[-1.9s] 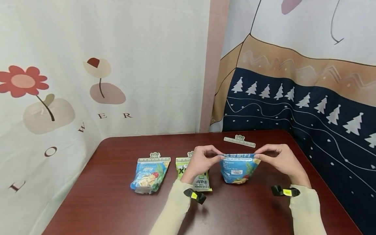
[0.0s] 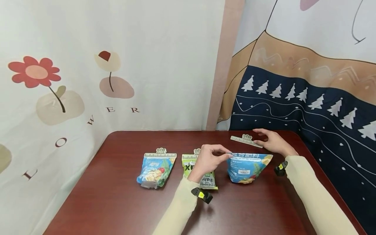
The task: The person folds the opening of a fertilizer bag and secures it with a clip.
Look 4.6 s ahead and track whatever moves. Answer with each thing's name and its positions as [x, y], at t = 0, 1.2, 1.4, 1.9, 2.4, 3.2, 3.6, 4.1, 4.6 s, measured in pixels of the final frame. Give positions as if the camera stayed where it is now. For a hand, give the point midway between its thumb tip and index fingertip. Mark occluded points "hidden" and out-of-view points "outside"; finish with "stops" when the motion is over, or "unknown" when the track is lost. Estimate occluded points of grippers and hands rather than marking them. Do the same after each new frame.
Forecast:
long white patterned bag clip: [246, 141] [246, 142] [246, 142] [246, 143] [246, 144] [254, 140] [258, 140] [259, 143] [256, 149]
right hand: [250, 136] [242, 138] [241, 140] [240, 139] [242, 140] [252, 136] [258, 136] [260, 139] [258, 145]

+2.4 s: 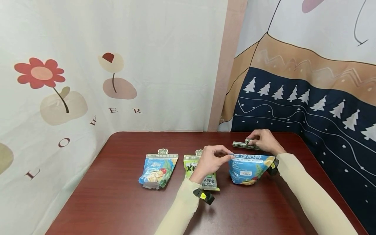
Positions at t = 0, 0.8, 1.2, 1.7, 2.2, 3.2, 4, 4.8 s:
long white patterned bag clip: [248, 145] [256, 141] [260, 142] [262, 144] [258, 150] [249, 156] [249, 156] [253, 156]
right hand: [244, 141] [254, 137] [260, 137] [263, 140] [260, 146] [249, 154] [248, 155] [261, 160]

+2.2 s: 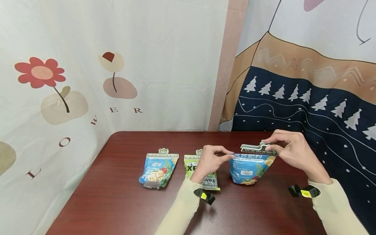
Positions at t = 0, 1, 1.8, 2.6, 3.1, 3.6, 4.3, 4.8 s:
long white patterned bag clip: [259, 149] [250, 155] [250, 156] [254, 156] [252, 152] [250, 148] [246, 149] [243, 153]
left hand: [230, 155] [225, 156] [226, 157] [230, 158] [228, 154] [227, 150] [224, 153] [222, 156]
right hand: [261, 146] [249, 153] [248, 155] [262, 160] [261, 154] [258, 149] [252, 150] [251, 154]

